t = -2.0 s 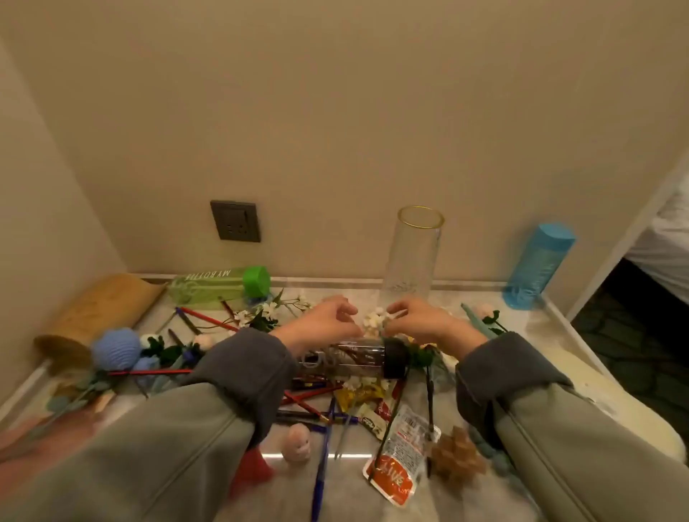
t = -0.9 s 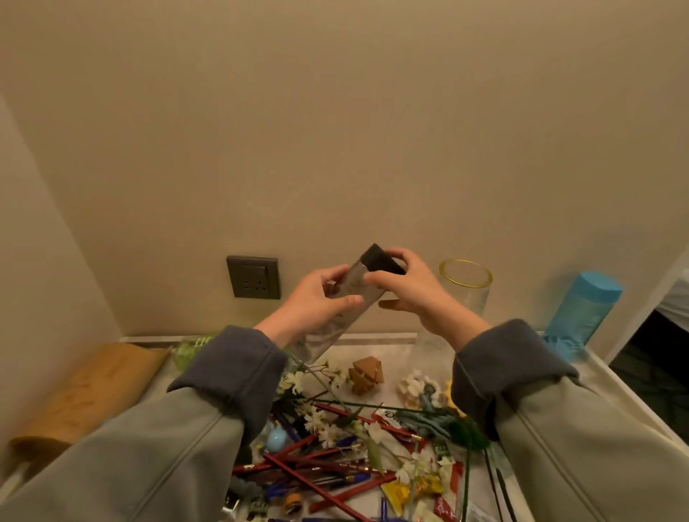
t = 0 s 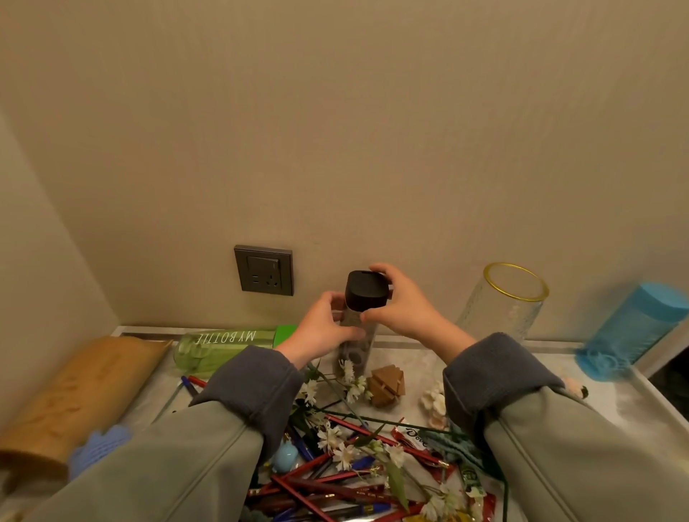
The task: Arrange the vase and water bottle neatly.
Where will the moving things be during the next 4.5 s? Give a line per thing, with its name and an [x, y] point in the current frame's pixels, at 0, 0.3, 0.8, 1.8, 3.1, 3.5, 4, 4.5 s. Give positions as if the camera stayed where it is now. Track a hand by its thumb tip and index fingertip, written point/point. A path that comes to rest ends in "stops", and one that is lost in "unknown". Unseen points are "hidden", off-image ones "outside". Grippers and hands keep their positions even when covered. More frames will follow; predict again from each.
blue and white crochet rose: hidden hidden hidden [386, 424] [445, 328] [460, 337] [457, 370] [473, 385]
crochet sunflower: [486, 424] [486, 424] [486, 424] [486, 424] [486, 424] [486, 424] [470, 412] [466, 402]
left hand: [366, 332]/[349, 298] [367, 332]/[345, 295] [369, 298]/[348, 258] [395, 433]/[370, 401] [443, 362]/[383, 329] [471, 355]/[451, 344] [460, 404]/[467, 389] [475, 427]/[482, 414]
right hand: [358, 317]/[368, 266] [361, 322]/[372, 268] [395, 324]/[400, 291] [412, 428]/[395, 420] [512, 351]/[510, 357] [515, 432]/[510, 429] [514, 474]/[542, 485] [510, 491]/[537, 501]

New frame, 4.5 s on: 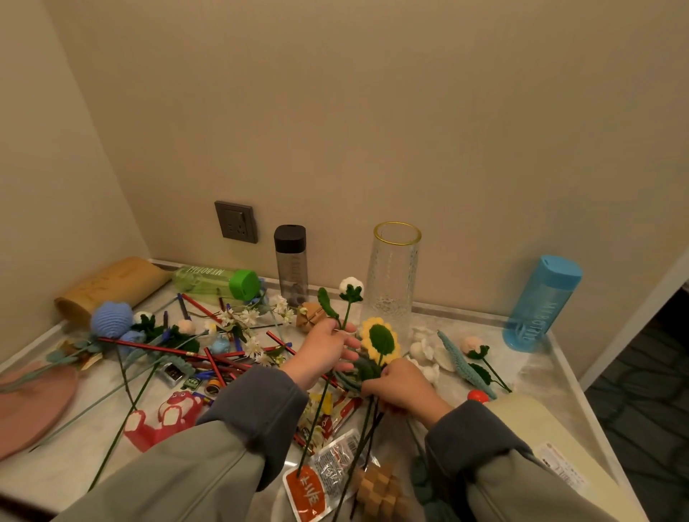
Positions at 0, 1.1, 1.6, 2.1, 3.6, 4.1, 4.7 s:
blue and white crochet rose: [349, 307] [385, 149] [404, 69] [400, 60] [362, 198] stops
crochet sunflower: [379, 344] [444, 112] [471, 12] [465, 25] [402, 202] [411, 212] [411, 212]
large white crochet bellflower stem: [425, 355] [425, 355] [425, 355] [425, 355] [425, 355] [425, 355] [417, 368]
left hand: [341, 335]/[353, 330] [387, 188]/[388, 172] [409, 107]/[411, 88] [404, 98]/[404, 81] [375, 226]/[385, 229] [372, 256]/[355, 251] [392, 382]/[388, 380]
right hand: [362, 389]/[377, 396] [405, 183]/[410, 155] [428, 101]/[433, 69] [425, 107]/[434, 80] [394, 229]/[400, 223] [404, 258]/[436, 242] [403, 377]/[415, 363]

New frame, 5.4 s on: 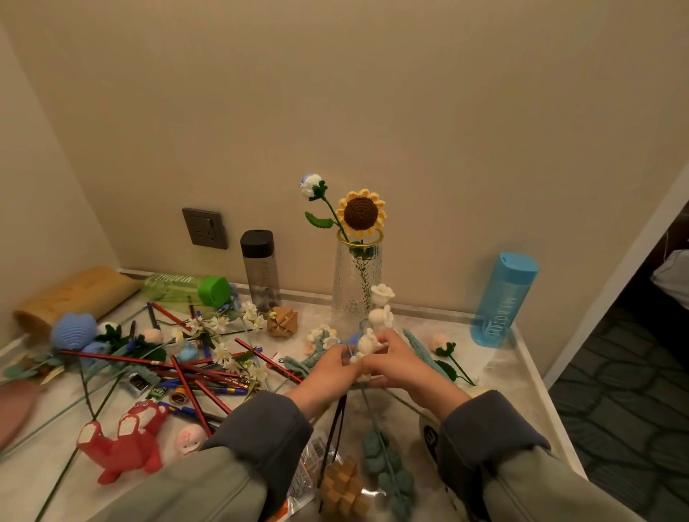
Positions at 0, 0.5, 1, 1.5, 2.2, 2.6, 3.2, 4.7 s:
large white crochet bellflower stem: [376, 326] [365, 290] [332, 290] [269, 286] [260, 247] [256, 232] [258, 184] [318, 204]
small pink and white crochet blossom sprig: [321, 342] hidden hidden hidden hidden [278, 186] [340, 138] [435, 169]
blue crochet tulip: [354, 341] [356, 337] [338, 322] [249, 294] [224, 338] stops
left hand: [364, 365]/[370, 355] [335, 310]/[350, 304] [308, 312]/[320, 320] [250, 315]/[254, 300] [272, 285]/[266, 268] [268, 268]/[262, 242] [275, 227]/[285, 204] [328, 222]/[325, 213]
right hand: [358, 366]/[365, 344] [367, 355]/[368, 346] [351, 346]/[343, 338] [301, 328]/[301, 321] [286, 293]/[293, 288] [280, 233]/[281, 256] [295, 181]/[287, 184] [397, 194]/[391, 196]

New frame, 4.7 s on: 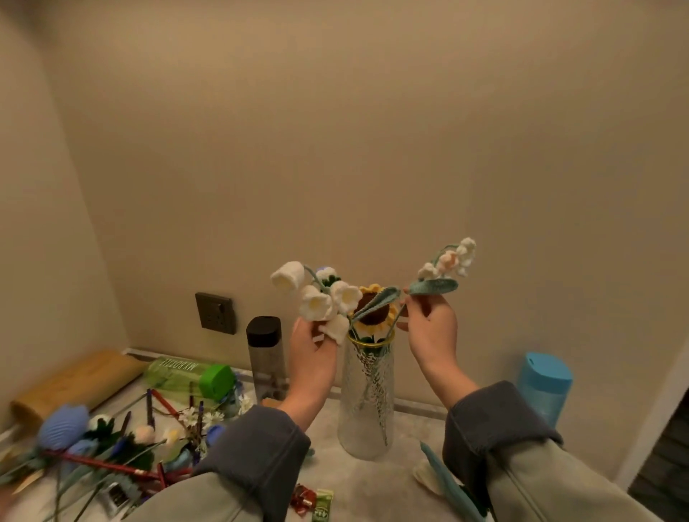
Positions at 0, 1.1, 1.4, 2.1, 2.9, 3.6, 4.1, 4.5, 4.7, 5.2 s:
large white crochet bellflower stem: [325, 303] [324, 329] stops
small pink and white crochet blossom sprig: [447, 267] [423, 315] stops
white crochet tulip with long leaf: [441, 478] [441, 478] [441, 478] [441, 478] [425, 413] [362, 320] [344, 211] [319, 140] [318, 138] [351, 232]
pink crochet rose: [467, 465] [467, 465] [467, 465] [467, 465] [450, 405] [395, 308] [411, 197] [432, 127] [432, 120] [406, 212]
left hand: [335, 320]/[333, 310] [335, 372]/[329, 349] [343, 415]/[348, 394] [441, 502]/[446, 495] [459, 454]/[454, 438] [406, 352]/[403, 334] [375, 256]/[376, 241] [350, 195]/[355, 177] [347, 192]/[353, 177] [367, 272]/[369, 262]
right hand: [408, 292]/[401, 294] [397, 369]/[393, 360] [397, 416]/[391, 407] [463, 493]/[488, 458] [473, 464]/[461, 446] [421, 362]/[410, 344] [400, 261]/[398, 251] [408, 198]/[405, 183] [409, 189]/[407, 172] [395, 255]/[391, 250]

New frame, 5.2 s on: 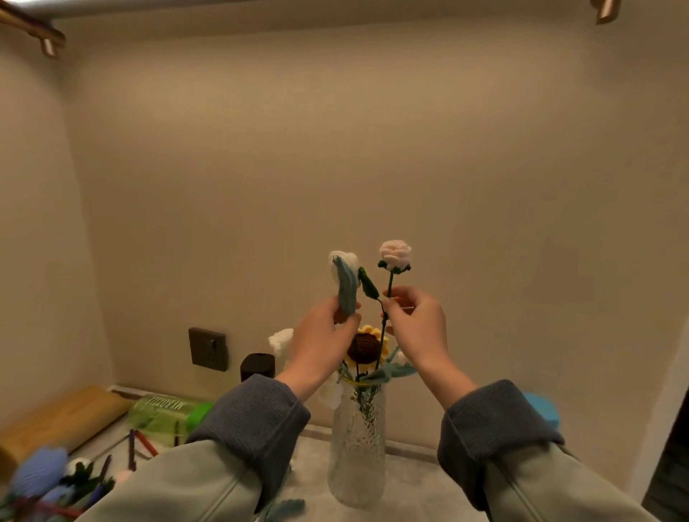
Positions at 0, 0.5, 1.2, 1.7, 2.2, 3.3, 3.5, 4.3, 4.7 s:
blue crochet tulip: [205, 498] [205, 498] [205, 498] [205, 498] [205, 498] [205, 498] [205, 498] [193, 482] [214, 383]
green crochet eucalyptus sprig: outside outside outside outside outside hidden hidden [163, 472] [168, 432]
white crochet tulip with long leaf: [344, 274] [351, 340] [334, 366] stops
pink crochet rose: [395, 256] [392, 320] [388, 355] stops
left hand: [359, 312]/[361, 302] [360, 360]/[350, 348] [327, 431]/[296, 373] outside/[273, 504] outside [196, 491]/[196, 487] [183, 494]/[170, 520] [166, 514]/outside [196, 480]/[202, 475]
right hand: [385, 296]/[382, 291] [382, 357]/[386, 365] [376, 415]/[390, 396] outside outside [189, 503]/[189, 493] [190, 485]/[183, 473] outside [255, 500]/[243, 500]

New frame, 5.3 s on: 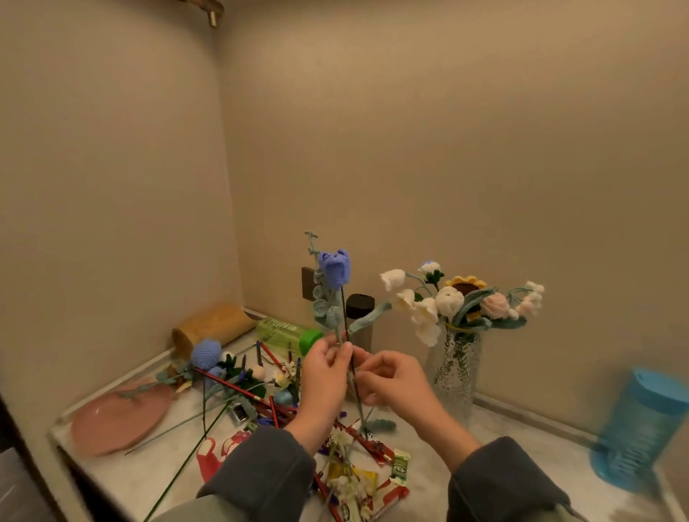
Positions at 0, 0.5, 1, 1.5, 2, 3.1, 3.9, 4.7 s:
blue crochet tulip: [335, 268] [304, 262] [365, 250] [521, 250] [619, 234] [521, 260] [498, 281] [498, 281]
green crochet eucalyptus sprig: [323, 295] [278, 285] [336, 268] [487, 264] [572, 240] [494, 249] [502, 256] [502, 256]
left hand: [346, 343]/[347, 335] [297, 339]/[300, 328] [338, 326]/[345, 318] [479, 333]/[489, 318] [482, 341]/[494, 280] [465, 278]/[472, 246] [457, 305]/[456, 273] [350, 375]/[358, 362]
right hand: [357, 375]/[358, 374] [307, 320]/[314, 325] [339, 307]/[338, 300] [478, 292]/[477, 295] [553, 269]/[554, 278] [479, 286]/[483, 290] [467, 332]/[498, 310] [373, 411]/[373, 405]

